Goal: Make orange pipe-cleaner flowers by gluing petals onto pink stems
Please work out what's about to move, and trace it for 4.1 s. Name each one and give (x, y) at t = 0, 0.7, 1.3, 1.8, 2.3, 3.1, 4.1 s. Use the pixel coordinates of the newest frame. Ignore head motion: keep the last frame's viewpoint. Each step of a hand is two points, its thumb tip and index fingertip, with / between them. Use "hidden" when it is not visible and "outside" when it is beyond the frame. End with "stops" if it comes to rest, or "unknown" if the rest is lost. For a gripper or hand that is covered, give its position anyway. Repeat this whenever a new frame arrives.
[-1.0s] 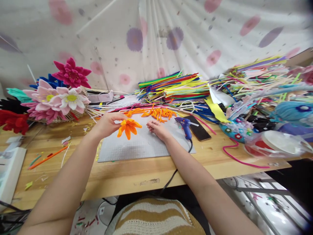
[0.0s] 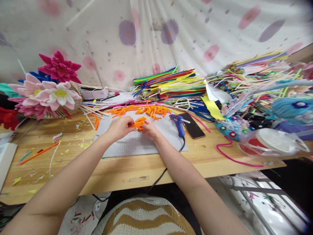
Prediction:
orange pipe-cleaner flower with pink stem: (139, 125) (133, 130) (134, 129) (128, 124) (126, 124) (123, 122) (119, 120)
left hand: (136, 128)/(133, 127) (137, 128)/(138, 132) (134, 127)/(139, 130) (127, 124)/(129, 125) (126, 123)/(128, 124) (122, 121)/(129, 121) (122, 121)/(125, 118)
right hand: (141, 123)/(138, 121) (139, 123)/(139, 124) (140, 119)/(139, 119) (140, 120)/(140, 122) (138, 121)/(139, 124) (144, 119)/(144, 115) (157, 113)/(161, 104)

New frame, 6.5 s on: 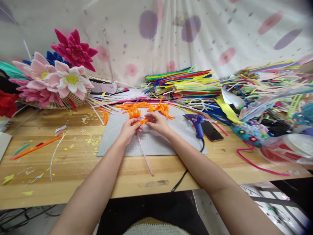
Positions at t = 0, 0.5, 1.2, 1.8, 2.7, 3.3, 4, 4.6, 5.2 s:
blue hot glue gun: (197, 122) (197, 122) (197, 122) (191, 111) (164, 119) stops
orange pipe-cleaner petal: (142, 122) (131, 119) (132, 120) (135, 122) (138, 121) stops
left hand: (142, 123)/(141, 121) (137, 119)/(135, 119) (136, 118)/(135, 119) (140, 120)/(138, 119) stops
right hand: (146, 123)/(144, 118) (151, 118)/(148, 115) (199, 133)/(206, 138) (184, 116)/(184, 117) (159, 122)/(162, 126) stops

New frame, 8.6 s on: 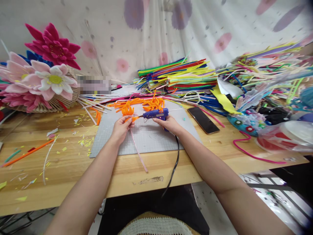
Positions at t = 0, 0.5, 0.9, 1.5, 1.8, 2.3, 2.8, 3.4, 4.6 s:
orange pipe-cleaner flower with pink stem: (128, 113) (128, 113) (128, 113) (128, 113) (128, 113) (128, 113) (128, 113) (128, 113) (136, 118)
blue hot glue gun: (157, 114) (158, 114) (159, 114) (159, 114) (159, 113) (160, 112) (189, 104) (183, 110) (183, 110)
orange pipe-cleaner petal: (131, 119) (132, 119) (132, 119) (131, 119) (131, 118) (131, 118) (120, 112) (117, 112) (126, 116)
left hand: (134, 118)/(132, 117) (134, 119)/(132, 117) (134, 118)/(131, 117) (133, 118)/(132, 117) (133, 118)/(131, 117) (133, 118)/(131, 116) (123, 114)/(121, 112) (115, 113)/(113, 113) (132, 118)/(129, 118)
right hand: (153, 119)/(158, 123) (153, 118)/(160, 123) (154, 118)/(159, 122) (154, 118)/(158, 122) (154, 118)/(158, 122) (155, 116)/(160, 120) (182, 105)/(183, 109) (175, 125)/(184, 127) (137, 121)/(137, 123)

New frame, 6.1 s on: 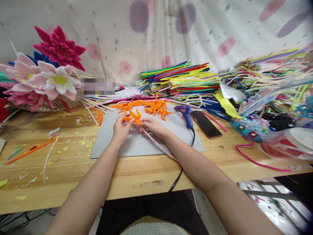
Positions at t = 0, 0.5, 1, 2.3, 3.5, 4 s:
orange pipe-cleaner flower with pink stem: (137, 121) (137, 119) (137, 119) (137, 117) (131, 117) (130, 118)
left hand: (133, 119)/(130, 116) (134, 120)/(130, 116) (134, 119)/(132, 118) (130, 120)/(125, 117) (132, 115)/(137, 118) (134, 117)/(135, 121)
right hand: (140, 125)/(139, 126) (134, 122)/(139, 126) (135, 123)/(138, 127) (135, 120)/(138, 123) (130, 125)/(133, 132) (138, 118)/(139, 121)

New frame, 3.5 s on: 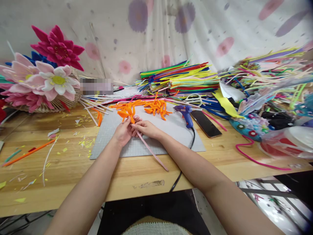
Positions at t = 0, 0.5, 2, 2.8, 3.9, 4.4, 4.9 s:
left hand: (132, 115)/(137, 118) (134, 117)/(134, 121) (138, 119)/(138, 125) (131, 118)/(137, 120) (128, 115)/(133, 117) (134, 117)/(136, 123) (135, 119)/(138, 121)
right hand: (130, 125)/(133, 133) (138, 118)/(139, 121) (137, 114)/(136, 109) (143, 112)/(143, 110) (136, 119)/(139, 123) (133, 122)/(135, 128) (132, 125)/(134, 131)

